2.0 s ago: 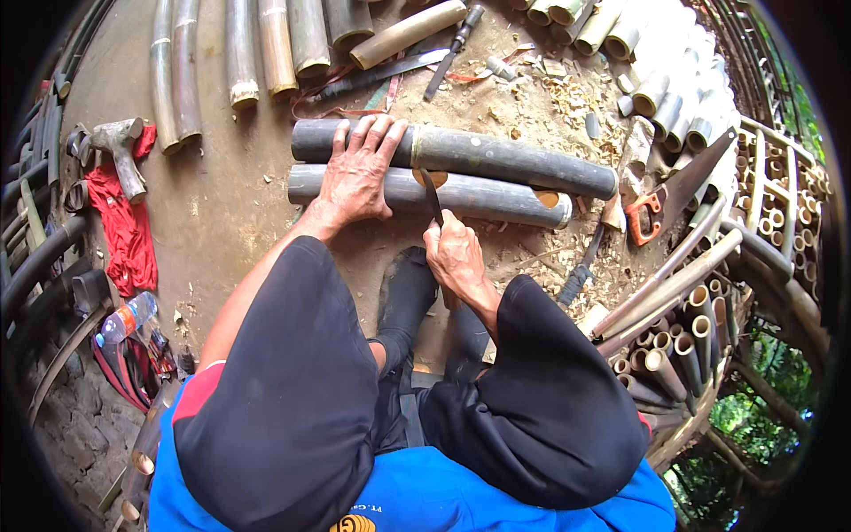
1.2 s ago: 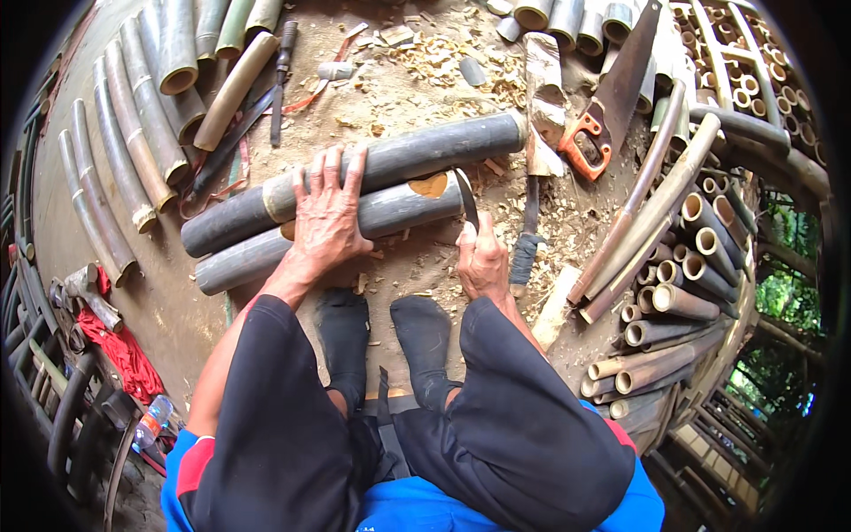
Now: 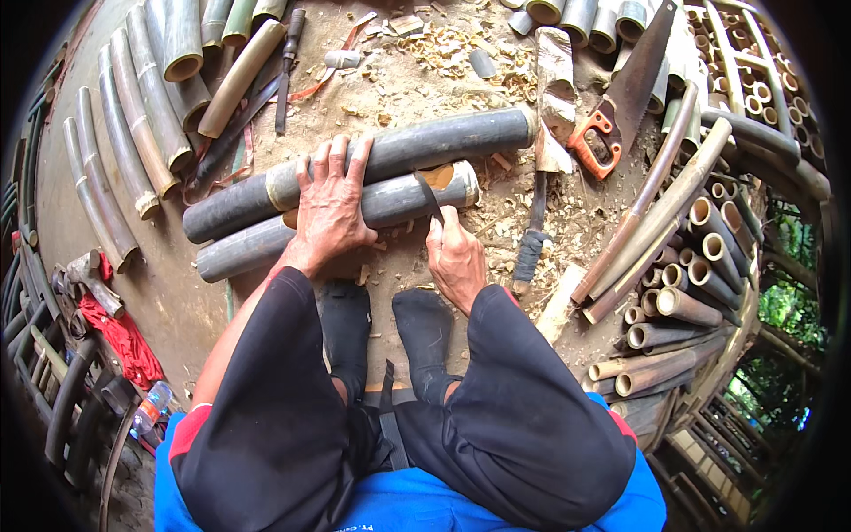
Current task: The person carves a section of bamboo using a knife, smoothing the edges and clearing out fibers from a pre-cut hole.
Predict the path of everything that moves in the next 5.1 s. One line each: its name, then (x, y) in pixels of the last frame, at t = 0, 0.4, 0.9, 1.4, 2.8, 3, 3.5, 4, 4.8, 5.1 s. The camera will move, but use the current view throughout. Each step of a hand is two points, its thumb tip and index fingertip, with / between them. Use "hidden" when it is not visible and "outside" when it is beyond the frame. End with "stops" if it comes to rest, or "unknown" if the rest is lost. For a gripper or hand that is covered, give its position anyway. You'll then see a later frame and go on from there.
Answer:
bamboo tube with two holes: (340, 217) (340, 217) (332, 216) (322, 172) (127, 123) stops
dark bamboo tube: (362, 160) (362, 160) (362, 160) (362, 160) (325, 160) (342, 188) (337, 196) (355, 194) (367, 187) (350, 191)
short curved knife: (439, 218) (435, 220) (475, 254) (490, 257) stops
long machete with wrapped handle: (536, 226) (536, 226) (536, 226) (536, 226) (536, 226) (536, 226) (537, 225) (468, 159) (545, 113) (507, 134)
notched wooden block: (555, 100) (555, 100) (555, 100) (555, 100) (513, 118) (413, 130) (403, 145) stops
right hand: (433, 226)/(439, 218) (432, 222)/(440, 217) (468, 265)/(498, 237) (512, 250)/(534, 220) (493, 178)/(532, 150) (428, 211)/(462, 165) (520, 241)/(542, 242) (462, 180)/(480, 171) (518, 116)/(520, 132) (496, 138)/(503, 141)

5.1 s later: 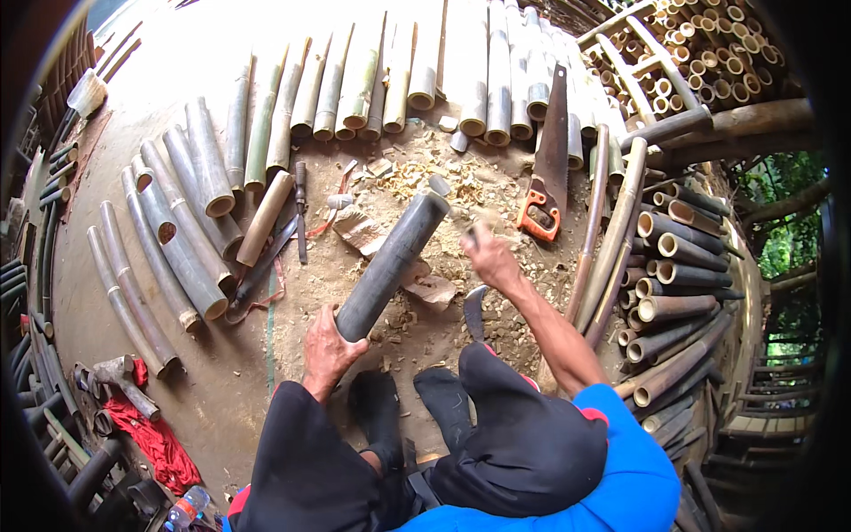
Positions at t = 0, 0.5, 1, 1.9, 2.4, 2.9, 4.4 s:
long machete with wrapped handle: (469, 233) (481, 226) (501, 219) (449, 241) (446, 252) (443, 248) (476, 221)
left hand: (366, 345)/(340, 309) (359, 343)/(339, 311) (372, 347)/(346, 311) (357, 347)/(336, 316) (350, 345)/(331, 314) (349, 351)/(328, 316) (353, 328)/(329, 305)
right hand: (465, 239)/(471, 240) (483, 218)/(485, 226) (495, 225)/(499, 233) (451, 248)/(466, 244) (451, 255)/(465, 251) (440, 260)/(457, 254) (457, 240)/(468, 238)

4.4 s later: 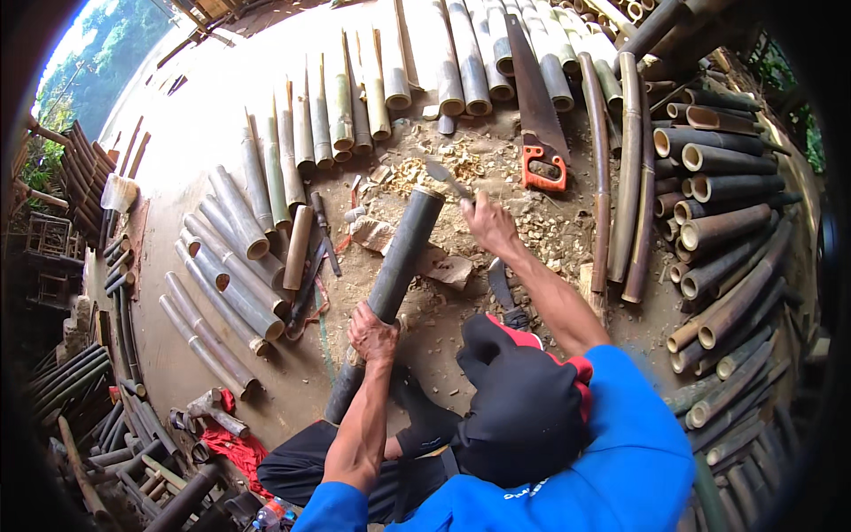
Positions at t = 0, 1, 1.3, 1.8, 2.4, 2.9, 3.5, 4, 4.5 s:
dark bamboo tube: (383, 301) (380, 310) (381, 311) (378, 311) (382, 301) (383, 298) (383, 294) (370, 273) (245, 209)
long machete with wrapped handle: (465, 194) (448, 226) (472, 194) (461, 210) (487, 192) (478, 206) (493, 182) (507, 212) (493, 233)
left hand: (395, 321)/(368, 306) (389, 317)/(364, 297) (400, 315)/(371, 297) (389, 321)/(366, 301) (393, 320)/(370, 299) (389, 318)/(369, 301) (391, 316)/(372, 292) (374, 298)/(352, 274) (255, 224)/(222, 187)
right hand: (462, 216)/(474, 211) (454, 233)/(468, 227) (468, 208)/(477, 211) (458, 226)/(471, 218) (473, 210)/(484, 220) (470, 210)/(477, 217) (486, 195)/(491, 210) (499, 220)/(501, 218) (496, 262)/(494, 246)

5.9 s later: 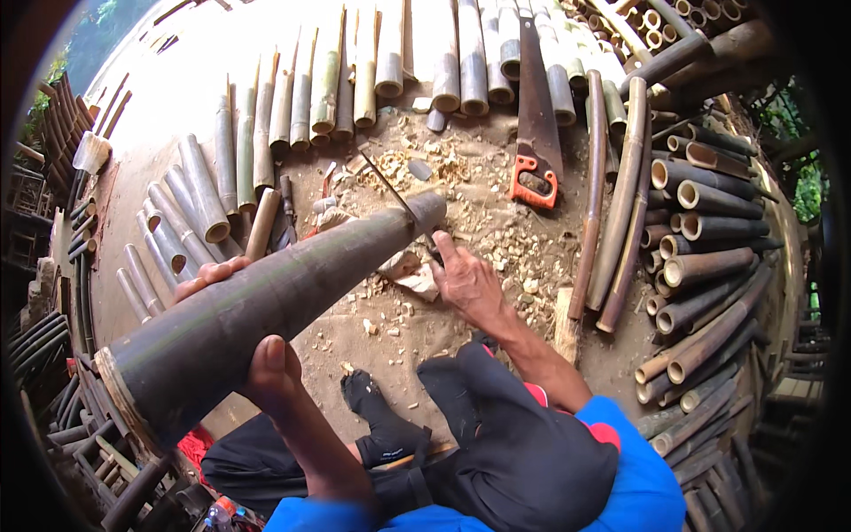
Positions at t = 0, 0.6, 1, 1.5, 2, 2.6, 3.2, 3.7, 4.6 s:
dark bamboo tube: (279, 293) (270, 305) (271, 304) (273, 305) (276, 302) (275, 302) (281, 305) (274, 219) (306, 330)
long machete with wrapped handle: (422, 229) (421, 249) (417, 254) (434, 228) (437, 231) (427, 247) (434, 247) (499, 236) (500, 238)
notched wooden block: (391, 261) (391, 261) (391, 261) (391, 261) (391, 261) (391, 261) (391, 261) (391, 261) (377, 288)
left hand: (273, 349)/(187, 278) (254, 352)/(180, 287) (246, 341)/(184, 291) (254, 348)/(185, 285) (258, 353)/(183, 287) (254, 350)/(182, 288) (257, 362)/(177, 291) (340, 215)/(297, 192) (298, 357)/(290, 322)
right hand: (427, 267)/(434, 236) (427, 274)/(432, 239) (428, 271)/(433, 252) (436, 254)/(446, 239) (435, 257)/(444, 240) (435, 265)/(442, 255) (439, 263)/(446, 246) (497, 254)/(508, 231) (396, 340)/(416, 302)

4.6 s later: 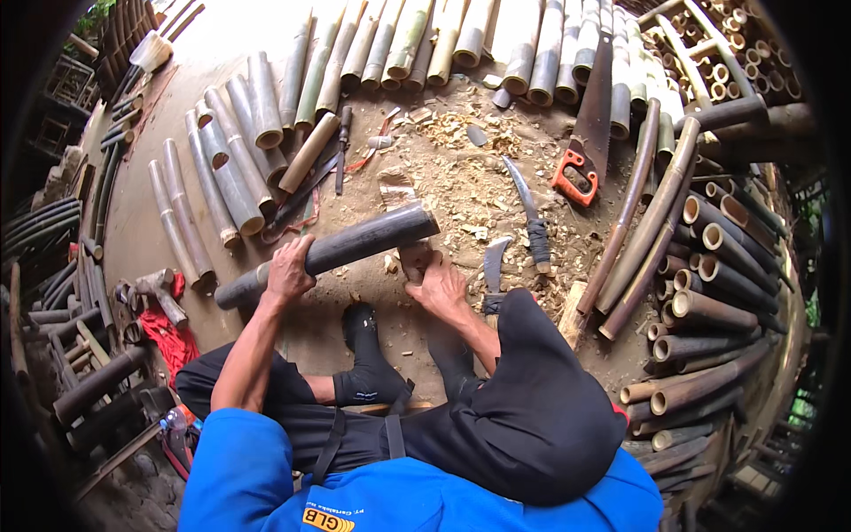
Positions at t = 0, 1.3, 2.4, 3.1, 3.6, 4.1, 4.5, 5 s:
dark bamboo tube: (326, 253) (317, 260) (315, 259) (313, 263) (316, 262) (312, 266) stops
long machete with wrapped handle: (532, 217) (540, 213) (432, 232) (441, 237) (445, 233) (447, 223) (440, 224) (452, 217)
left hand: (310, 277)/(313, 240) (336, 273)/(343, 238) (339, 270)/(337, 243) (338, 267)/(335, 243) (339, 262)/(340, 241) (341, 268)/(337, 237) stops
right hand: (409, 285)/(438, 255) (537, 224)/(543, 222) (435, 252)/(441, 224) (428, 249)/(438, 224) (448, 250)/(454, 231) (450, 243)/(460, 226) stops

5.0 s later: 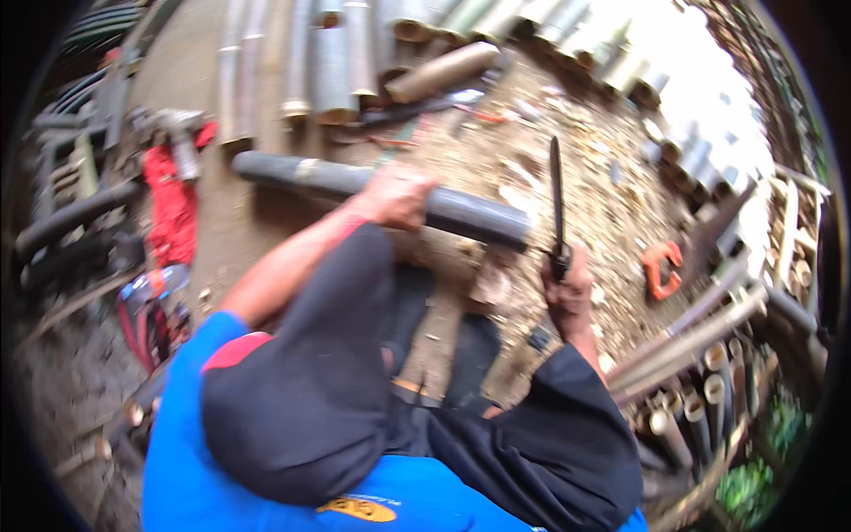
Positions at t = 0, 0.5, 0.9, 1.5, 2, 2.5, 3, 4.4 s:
dark bamboo tube: (379, 193) (385, 193) (392, 200) (394, 200) (395, 195) (387, 205) (394, 201) (400, 199)
long machete with wrapped handle: (560, 243) (550, 248) (545, 251) (556, 266) (551, 249) (535, 241) (556, 256) (541, 319)
right hand: (543, 265)/(558, 253) (546, 270)/(558, 261) (538, 270)/(559, 252) (533, 267)/(558, 256) (541, 273)/(557, 260) (533, 267)/(556, 240) (537, 269)/(560, 251) (519, 337)/(552, 333)

